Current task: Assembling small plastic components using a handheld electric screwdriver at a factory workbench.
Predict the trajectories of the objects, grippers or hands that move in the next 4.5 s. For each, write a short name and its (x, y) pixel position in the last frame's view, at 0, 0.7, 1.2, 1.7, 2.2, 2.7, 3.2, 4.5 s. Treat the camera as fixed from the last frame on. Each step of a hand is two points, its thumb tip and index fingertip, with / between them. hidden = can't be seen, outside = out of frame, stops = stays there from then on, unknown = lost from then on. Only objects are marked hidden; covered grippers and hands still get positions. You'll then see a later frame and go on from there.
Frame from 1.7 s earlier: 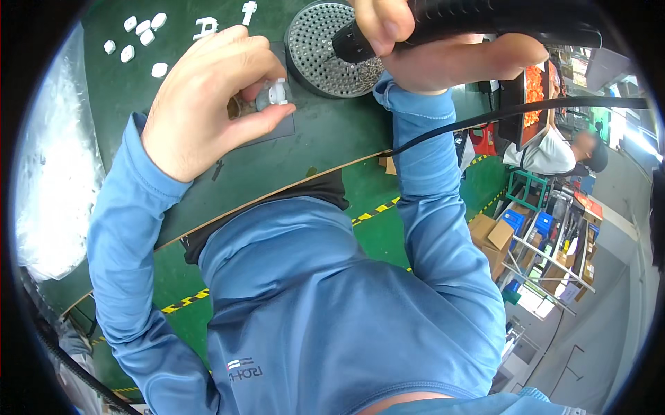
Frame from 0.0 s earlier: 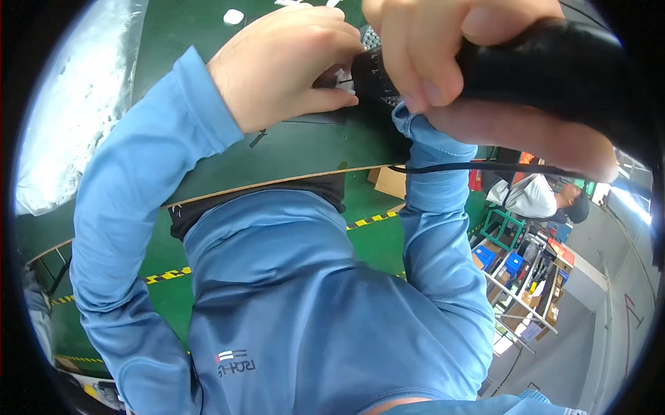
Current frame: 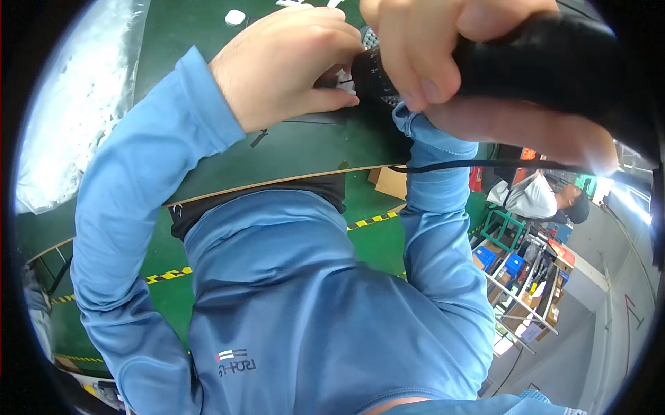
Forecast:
black electric screwdriver: (509, 68) (519, 62) (529, 79) (575, 94) (569, 55) (554, 37) (523, 13) (526, 10)
white plastic cap-and-bracket assembly: (345, 82) (341, 82) (344, 79) (343, 80) outside hidden hidden hidden
left hand: (332, 95)/(355, 64) (345, 91)/(334, 67) (343, 88)/(342, 64) (334, 93)/(349, 70) outside unknown
right hand: (467, 94)/(506, 39) (508, 104)/(477, 8) (586, 162)/outside (596, 191)/(595, 75) (602, 124)/(538, 5) (563, 74)/outside (560, 32)/outside (321, 59)/(329, 41)

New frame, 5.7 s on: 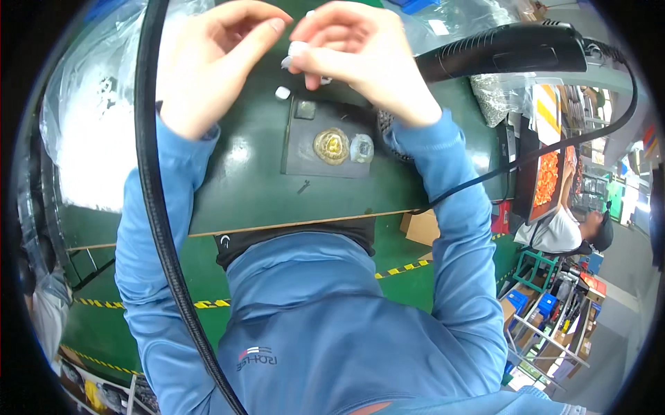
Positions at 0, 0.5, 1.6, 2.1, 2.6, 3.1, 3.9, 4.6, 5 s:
white plastic bracket: (326, 80) (326, 80) (326, 80) (347, 75) (356, 100) (373, 105) (390, 123) (354, 148) (356, 147)
small white plastic cap: (298, 50) (350, 89) (361, 148) (352, 146) (360, 147) (360, 147) (354, 148) stops
left hand: (272, 28)/(280, 23) (329, 89)/(341, 82) (325, 84)/(326, 75) (345, 73)/(354, 58) (359, 106)/(358, 96) (355, 116)/(376, 103) (348, 147)/(380, 120) (321, 67)/(340, 57) (340, 105)/(354, 93)
right hand: (292, 58)/(290, 43) (340, 103)/(342, 71) (359, 163)/(365, 140) (350, 152)/(355, 139) (359, 146)/(378, 112) (362, 135)/(383, 95) (368, 140)/(383, 104) (348, 168)/(350, 131) (350, 164)/(351, 130)

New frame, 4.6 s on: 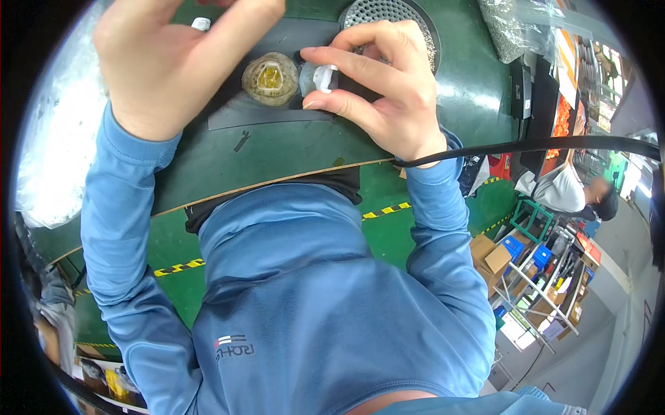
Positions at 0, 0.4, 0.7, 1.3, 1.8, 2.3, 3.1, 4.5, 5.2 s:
black electric screwdriver: hidden hidden hidden outside (506, 30) (516, 27) (522, 73) (567, 55) (547, 38)
left hand: outside (286, 18)/outside (310, 109)/(340, 43) (307, 90)/(327, 58) (305, 96)/(324, 56) (309, 93)/(328, 54) (330, 93)/(339, 59) (317, 95)/(327, 61) (318, 94)/(328, 56)
right hand: (316, 105)/(315, 56) (318, 100)/(316, 55) (337, 101)/(328, 46) unknown

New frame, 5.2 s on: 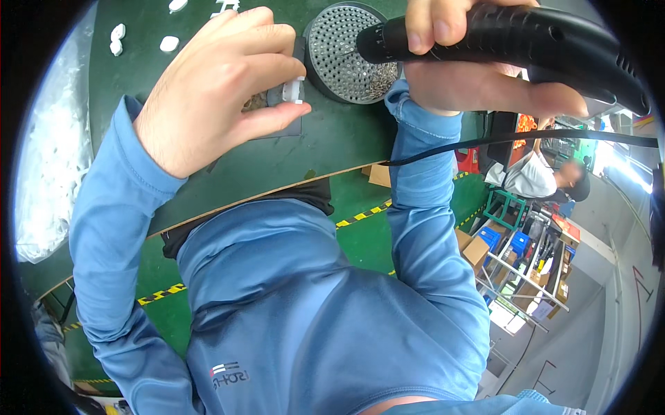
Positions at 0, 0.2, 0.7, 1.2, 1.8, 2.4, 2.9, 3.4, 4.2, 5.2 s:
black electric screwdriver: (504, 37) (518, 48) (492, 79) (463, 64) (545, 26) (610, 70) hidden (478, 2) outside outside
white plastic bracket: (226, 7) (226, 7) (226, 7) (226, 7) (226, 7) (226, 7) (226, 7) (226, 7) (197, 12) (180, 11)
left hand: (283, 111)/(291, 73) (284, 110)/(293, 73) (282, 109)/(299, 78) (291, 105)/(316, 74) (288, 117)/(290, 89) (292, 110)/(290, 84) unknown
right hand: (586, 141)/outside (594, 156)/outside unknown

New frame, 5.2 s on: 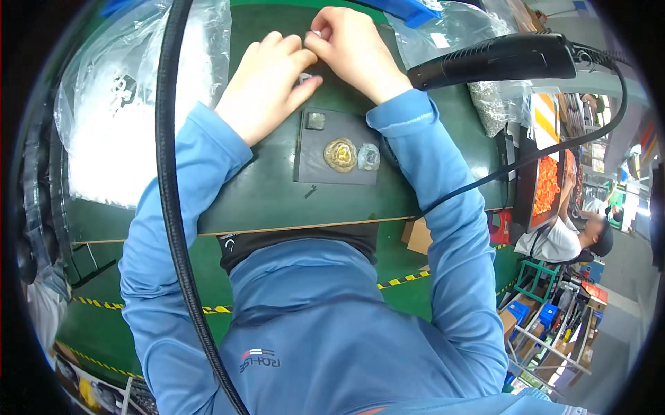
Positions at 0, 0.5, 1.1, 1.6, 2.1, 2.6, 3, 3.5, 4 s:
white plastic bracket: (304, 78) hidden hidden (302, 81) (302, 81) (338, 80) (364, 144) (385, 162) (406, 140)
small white plastic cap: (316, 34) (343, 61) (341, 111) (364, 153) (364, 158) stops
left hand: (313, 76)/(308, 67) (334, 59)/(342, 71) (335, 106)/(334, 105) (285, 39)/(288, 42) (297, 63)/(299, 55) (337, 84)/(345, 59) (365, 145)/(391, 100) (373, 152)/(376, 153) (339, 68)/(344, 74)
right hand: (314, 36)/(321, 15) (346, 72)/(349, 48) (337, 123)/(339, 101) (358, 166)/(368, 144) (364, 158)/(371, 150) (361, 158)/(377, 132) (368, 157)/(376, 141) (369, 167)/(383, 138) (390, 151)/(401, 127)

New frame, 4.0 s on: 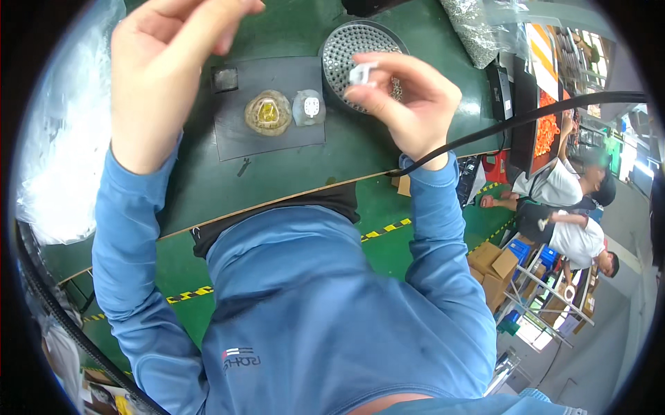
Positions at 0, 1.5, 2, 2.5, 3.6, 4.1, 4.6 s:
black electric screwdriver: (369, 6) (490, 38) (471, 32) (505, 59) (492, 67) (514, 74) (491, 59)
white plastic bracket: (362, 75) (312, 105) (312, 104) (312, 104) (313, 102) (309, 106) (308, 105)
left hand: (238, 5)/(253, 11) (304, 118)/(307, 90) unknown
right hand: (341, 93)/(351, 59) (552, 84)/outside (552, 75)/outside (594, 119)/outside (503, 108)/outside (594, 183)/(504, 20) (562, 126)/(445, 9)

